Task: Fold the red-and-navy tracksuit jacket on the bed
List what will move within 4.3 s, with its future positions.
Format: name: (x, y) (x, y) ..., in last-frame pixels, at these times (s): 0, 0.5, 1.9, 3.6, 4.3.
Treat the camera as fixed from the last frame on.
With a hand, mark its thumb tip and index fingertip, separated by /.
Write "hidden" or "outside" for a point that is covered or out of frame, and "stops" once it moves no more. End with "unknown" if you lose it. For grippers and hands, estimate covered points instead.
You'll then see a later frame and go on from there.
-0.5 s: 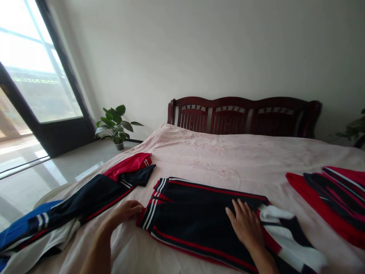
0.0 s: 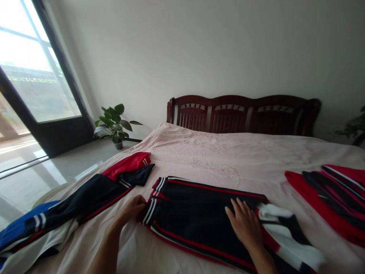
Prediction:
red-and-navy tracksuit jacket with white collar: (220, 225) hidden (216, 225) (234, 231) (243, 229)
right hand: (228, 210)/(232, 200) (228, 210)/(233, 200) (215, 202)/(219, 191) (191, 186)/(185, 180) (236, 208)/(226, 194)

